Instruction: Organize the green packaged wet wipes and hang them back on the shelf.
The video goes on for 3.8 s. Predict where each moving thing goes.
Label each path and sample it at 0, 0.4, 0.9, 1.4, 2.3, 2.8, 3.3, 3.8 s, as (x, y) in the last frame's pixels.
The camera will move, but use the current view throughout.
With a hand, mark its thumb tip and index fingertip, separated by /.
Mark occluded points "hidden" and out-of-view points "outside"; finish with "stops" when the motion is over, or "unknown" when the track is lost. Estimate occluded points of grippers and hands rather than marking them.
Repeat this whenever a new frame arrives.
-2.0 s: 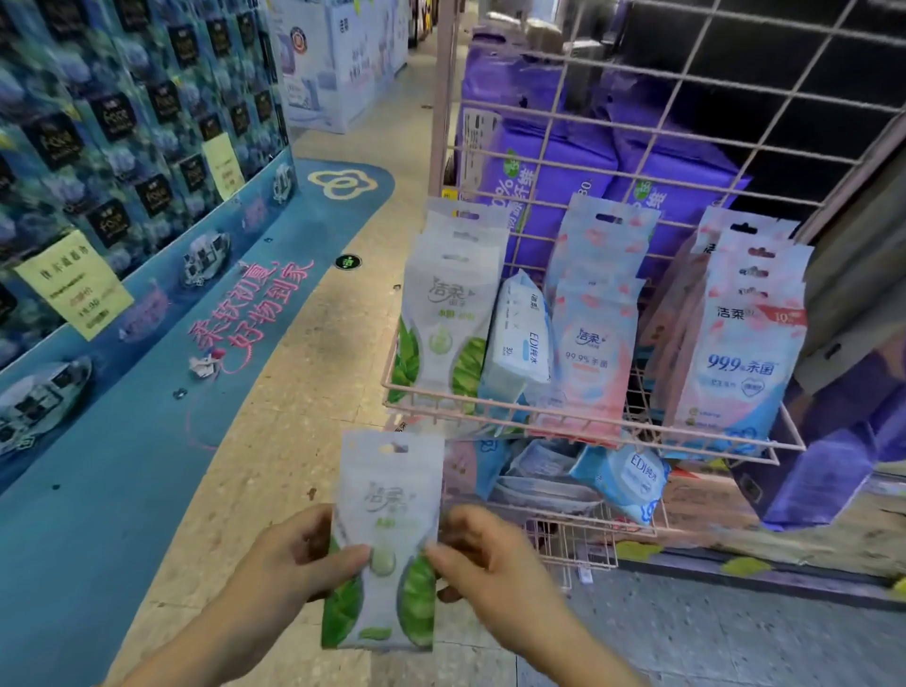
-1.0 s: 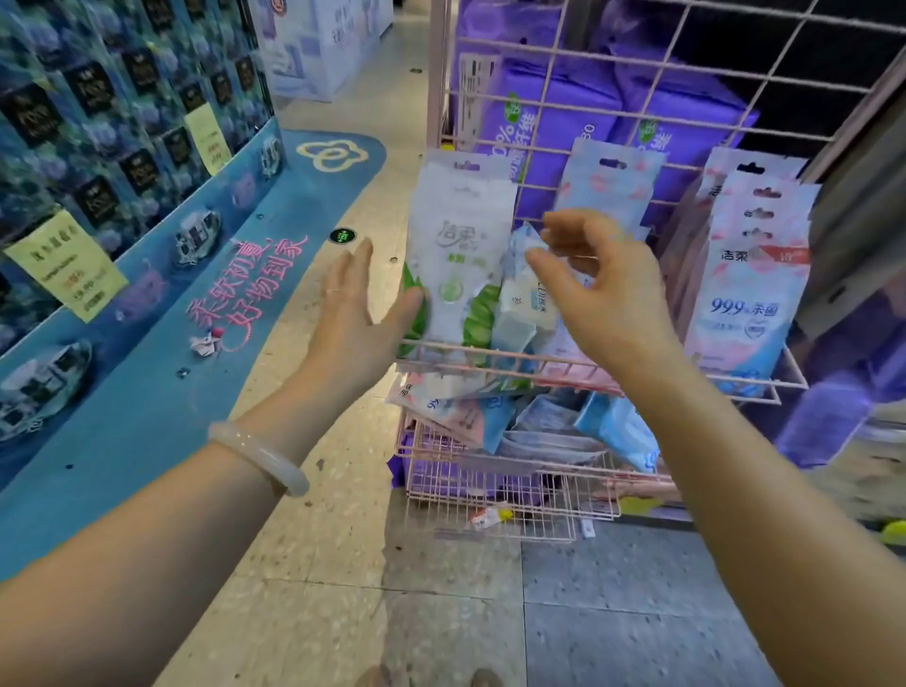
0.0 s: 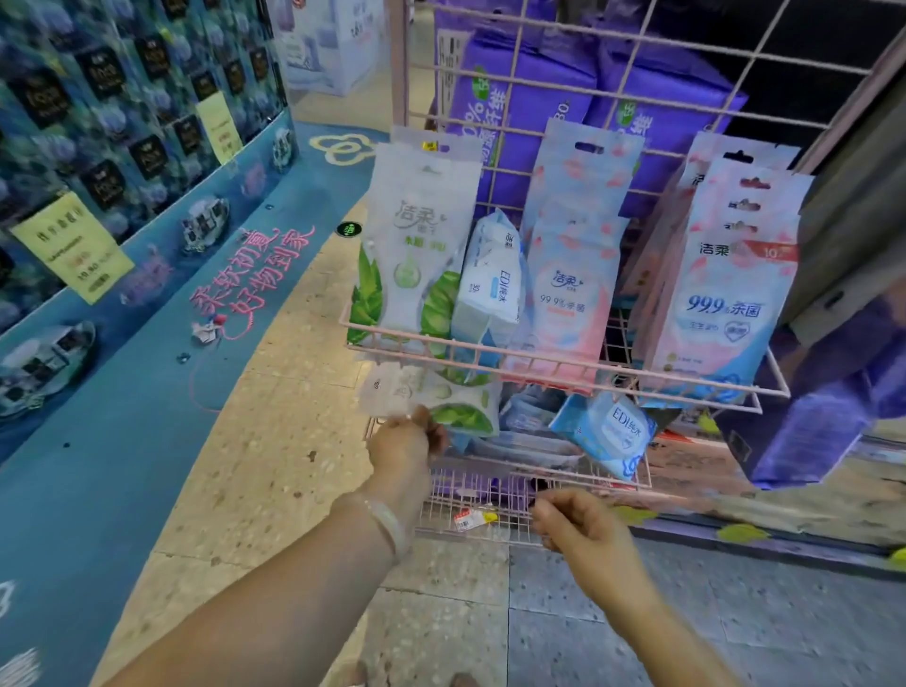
green and white wet wipes pack: (432, 397) (424, 458) (370, 307) (373, 223) (405, 240) (419, 265) (420, 244) (413, 257)
left hand: (425, 410)/(431, 417) (407, 465)/(395, 473) (351, 340)/(290, 268) (390, 249)/(360, 228) (426, 263)/(428, 202) (431, 267)/(416, 180) (428, 196)/(408, 190) (398, 405)/(386, 406)
right hand: (533, 504)/(530, 506) (457, 470)/(459, 451) (405, 372)/(417, 334) (410, 264)/(432, 255) (386, 272)/(416, 159) (397, 283)/(436, 176) (386, 268)/(437, 192) (483, 465)/(484, 441)

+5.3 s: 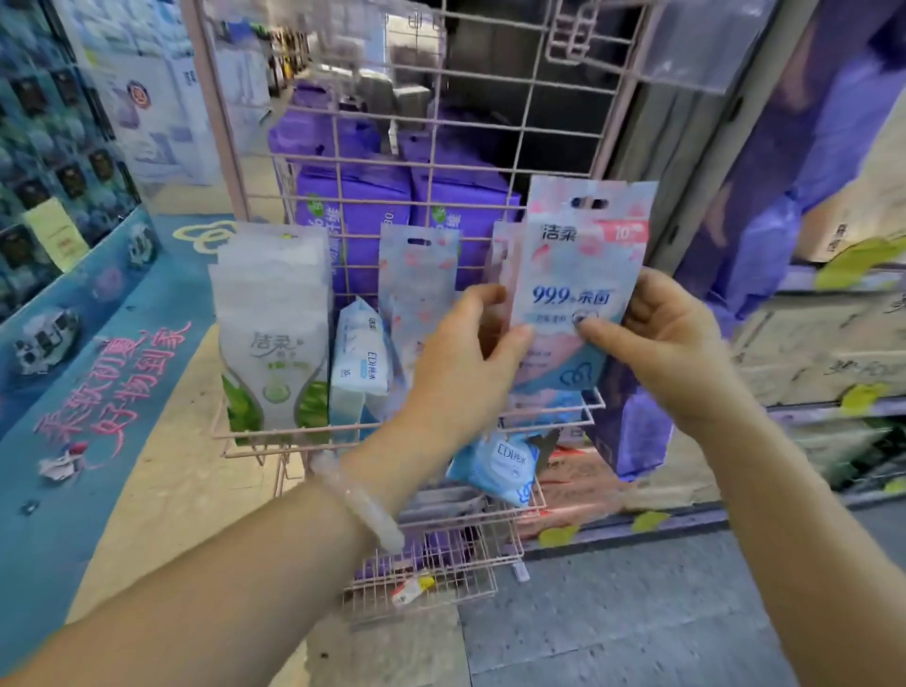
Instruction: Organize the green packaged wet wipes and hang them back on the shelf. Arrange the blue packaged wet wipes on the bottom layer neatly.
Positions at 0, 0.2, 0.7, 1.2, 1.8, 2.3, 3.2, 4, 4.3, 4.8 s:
pink and blue 99.9% wipes pack with red label: (573, 295) (537, 336) (555, 337) (549, 347) stops
blue EDI wet wipes pack: (498, 465) (498, 465) (498, 465) (498, 465) (497, 464) (439, 475) (314, 487) stops
light blue and pink wipes pack: (398, 500) (398, 500) (398, 500) (398, 500) (398, 500) (398, 500) (398, 500) (429, 485) (428, 516) (400, 526)
left hand: (531, 328)/(518, 296) (540, 349)/(506, 339) (570, 356)/(510, 271) (540, 361)/(508, 309) (480, 484)/(466, 461) (434, 486)/(411, 472) (346, 547)/(329, 509) (436, 494)/(437, 507) (428, 521)/(433, 518) (409, 527)/(407, 510)
right hand: (578, 332)/(586, 283) (570, 375)/(571, 345) (539, 346)/(547, 303) (565, 329)/(580, 298) (517, 475)/(524, 463) (481, 478)/(479, 453) (412, 513)/(415, 488) (479, 482)/(476, 474) (462, 559)/(467, 526) (448, 523)/(443, 527)

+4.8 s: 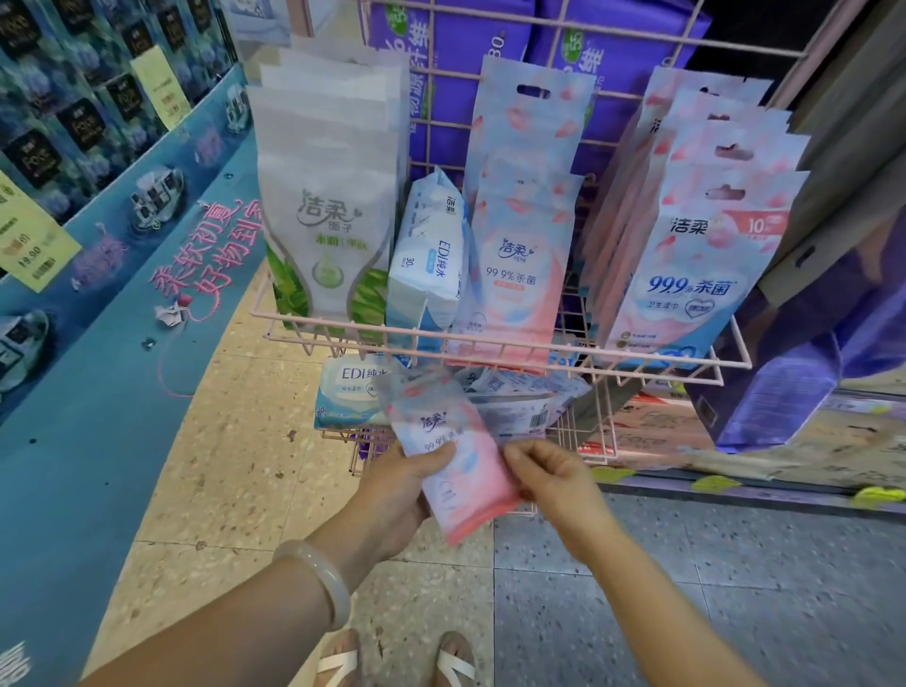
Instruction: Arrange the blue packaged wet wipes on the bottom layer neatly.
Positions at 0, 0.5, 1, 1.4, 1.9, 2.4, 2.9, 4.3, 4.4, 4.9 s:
blue EDI wet wipes pack: (428, 262) (428, 262) (428, 262) (428, 262) (428, 262) (428, 262) (428, 262) (418, 241) (413, 243) (585, 316)
light blue and pink wipes pack: (450, 453) (416, 454) (427, 473) (425, 452) (472, 232) hidden hidden hidden hidden hidden
light blue and pink wipes pack: (510, 397) (484, 410) (470, 457) (468, 487) (560, 252) (541, 254) (538, 232) (530, 271) stops
left hand: (460, 449)/(461, 429) (424, 451)/(427, 431) (457, 442)/(461, 436) (474, 467)/(468, 449) (564, 304)/(524, 183) (528, 246)/(492, 169) (540, 226)/(475, 122) (341, 285)/(347, 234) (340, 290)/(337, 231) (532, 461)/(453, 288)
right hand: (503, 454)/(497, 457) (505, 426)/(510, 388) (494, 476)/(486, 456) (480, 481)/(474, 455) (555, 339)/(573, 247) (512, 285)/(533, 260) (518, 260)/(555, 205) (419, 279)/(430, 264) (420, 250)/(435, 254) (856, 243)/(763, 306)

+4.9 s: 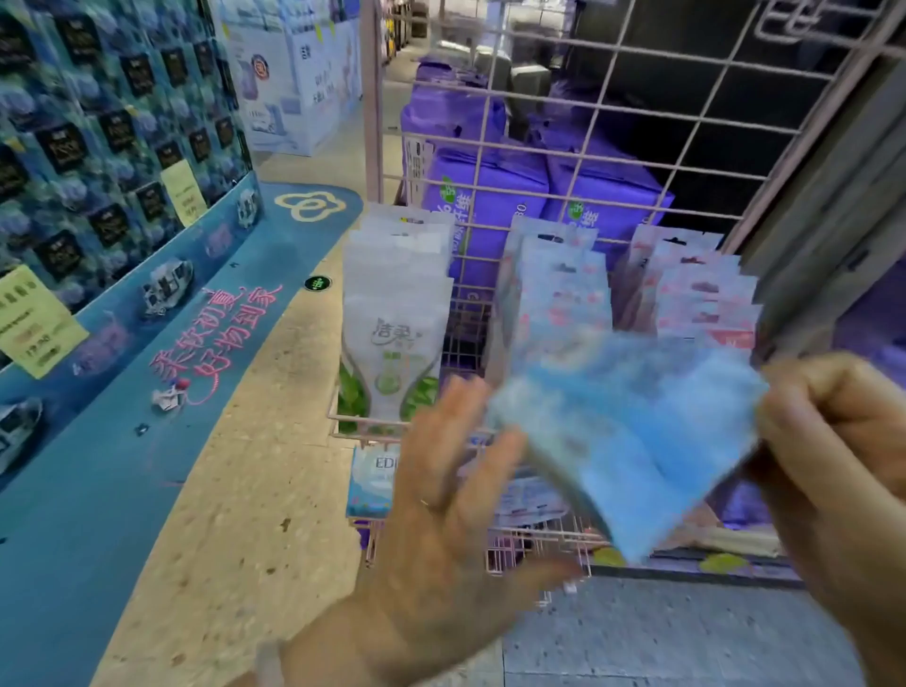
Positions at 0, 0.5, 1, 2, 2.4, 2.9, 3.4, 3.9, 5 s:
blue EDI wet wipes pack: (630, 432) (544, 551) (573, 505) (566, 508) (554, 510) (567, 512) (567, 490) stops
pink and blue 99.9% wipes pack with red label: hidden hidden hidden (527, 461) (522, 462) (503, 479) (442, 586) (510, 611) (591, 347)
light blue and pink wipes pack: hidden hidden hidden hidden (522, 482) (539, 462) (508, 522) (631, 613) (756, 374)
left hand: (588, 543)/(533, 411) (570, 549)/(555, 529) (570, 536)/(580, 550) (497, 501)/(479, 440) (504, 509)/(477, 452) (517, 458)/(469, 439) (485, 540)/(473, 517) (492, 529)/(522, 546) (550, 351)/(541, 326)
right hand: (795, 407)/(750, 430) (571, 574)/(579, 555) (595, 492)/(604, 493) (587, 555)/(585, 495) (570, 551)/(574, 499) (591, 549)/(587, 505) (582, 525)/(569, 518) (623, 623)/(602, 574) (741, 384)/(734, 346)

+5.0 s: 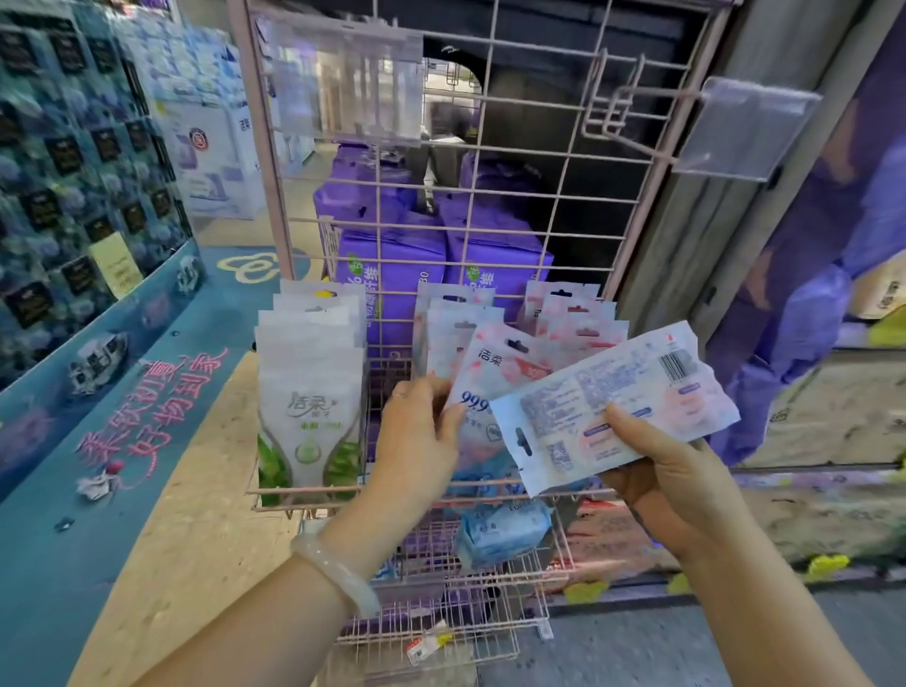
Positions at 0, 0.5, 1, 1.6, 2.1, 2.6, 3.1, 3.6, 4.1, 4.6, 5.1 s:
pink and blue 99.9% wipes pack with red label: (488, 397) (466, 405) (602, 414) (627, 385) (627, 385) (627, 385) (627, 385) (627, 385) (601, 405) (590, 418) (590, 418)
light blue and pink wipes pack: (616, 408) (637, 385) (823, 387) (523, 407) (465, 354) (466, 401) (459, 414) (460, 408) (460, 408) (460, 408) (450, 418)
left hand: (460, 401)/(453, 379) (451, 427)/(432, 410) (573, 437)/(543, 408) (472, 330)/(533, 380) (450, 389)/(443, 355) (484, 443)/(454, 372) (474, 439)/(447, 359) (530, 419)/(499, 341) (617, 424)/(536, 341) (625, 437)/(542, 342) (488, 422)/(456, 369)
right hand: (612, 417)/(607, 383) (627, 405)/(626, 365) (790, 394)/(819, 360) (520, 406)/(512, 377) (463, 408)/(479, 354) (439, 376)/(464, 364) (433, 383)/(460, 351) (546, 388)/(551, 367) (615, 344)/(572, 345) (663, 351)/(674, 328) (462, 340)/(459, 343)

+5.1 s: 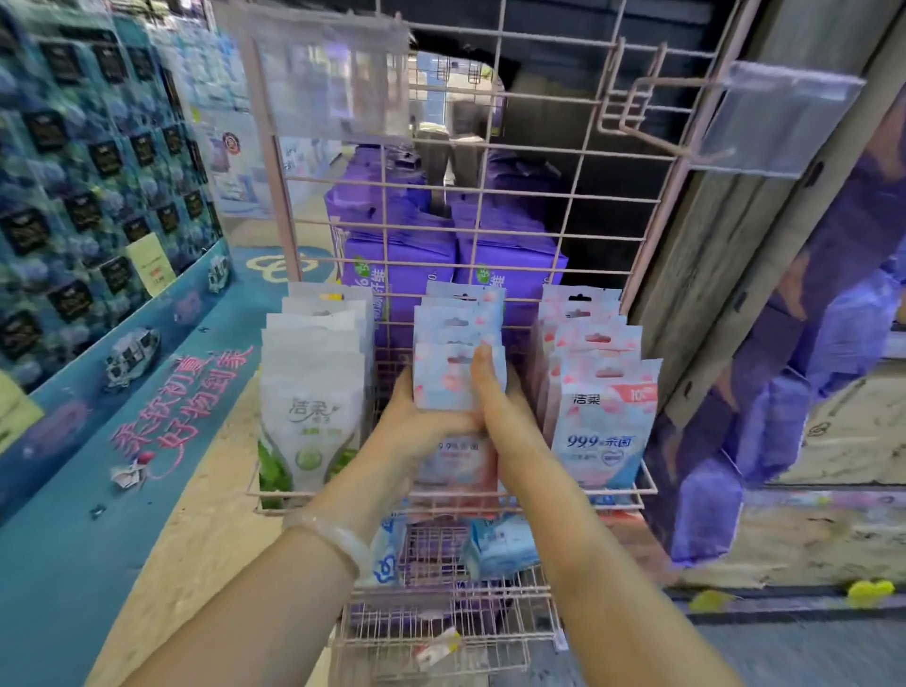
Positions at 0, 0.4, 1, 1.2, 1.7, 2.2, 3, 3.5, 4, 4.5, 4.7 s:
blue EDI wet wipes pack: (384, 552) (384, 552) (384, 552) (384, 552) (384, 552) (384, 552) (384, 552) (384, 552) (384, 552) (379, 568) (360, 572)
left hand: (494, 431)/(464, 374) (487, 438)/(455, 367) (540, 525)/(526, 433) (588, 437)/(532, 370) (582, 436)/(555, 363) (572, 412)/(531, 370) (473, 501)/(460, 530) (483, 565)/(462, 513) (469, 551)/(469, 530) (297, 558)/(287, 532) (315, 578)/(305, 567)
right hand: (466, 346)/(468, 347) (451, 352)/(456, 350) (582, 450)/(634, 408) (601, 428)/(607, 405) (595, 455)/(615, 395) (605, 444)/(630, 420) (534, 501)/(552, 495) (531, 542)/(546, 530) (516, 569)/(522, 540) (433, 562)/(424, 548) (387, 541)/(390, 544)

